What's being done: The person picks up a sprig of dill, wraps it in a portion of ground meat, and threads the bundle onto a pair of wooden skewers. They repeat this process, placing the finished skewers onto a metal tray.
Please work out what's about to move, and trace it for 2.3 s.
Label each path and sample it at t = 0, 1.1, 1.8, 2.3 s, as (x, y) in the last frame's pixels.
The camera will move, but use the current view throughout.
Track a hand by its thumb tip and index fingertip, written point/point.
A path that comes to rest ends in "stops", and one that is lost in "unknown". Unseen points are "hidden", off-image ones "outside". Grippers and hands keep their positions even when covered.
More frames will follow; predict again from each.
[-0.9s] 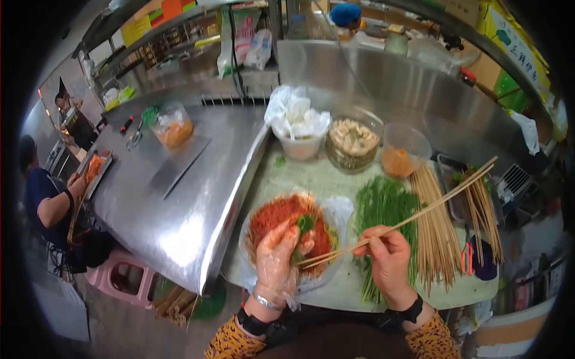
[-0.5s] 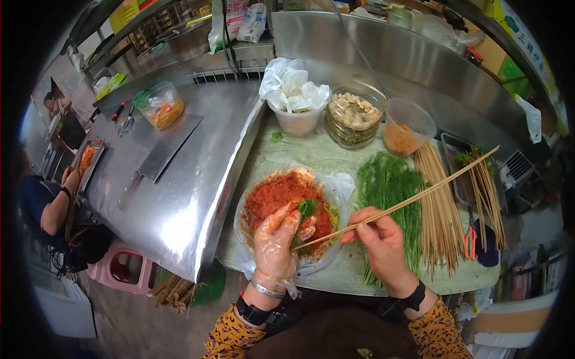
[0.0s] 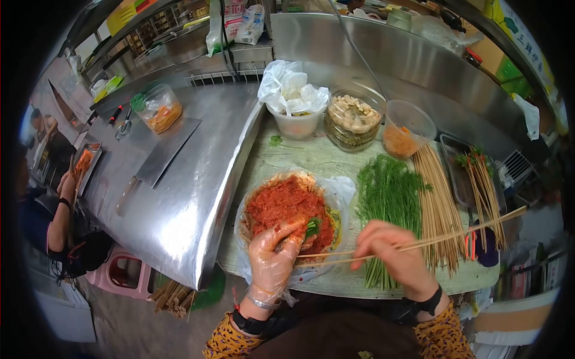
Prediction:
pair of wooden skewers: (411, 245) (426, 222) (407, 237) (406, 242)
left hand: (294, 239)/(297, 225) (303, 241)/(306, 225) (290, 229)/(293, 213) (291, 234)/(294, 216)
right hand: (370, 248)/(357, 253) (393, 211)/(379, 223) (389, 226)/(370, 232) (389, 230)/(370, 235)

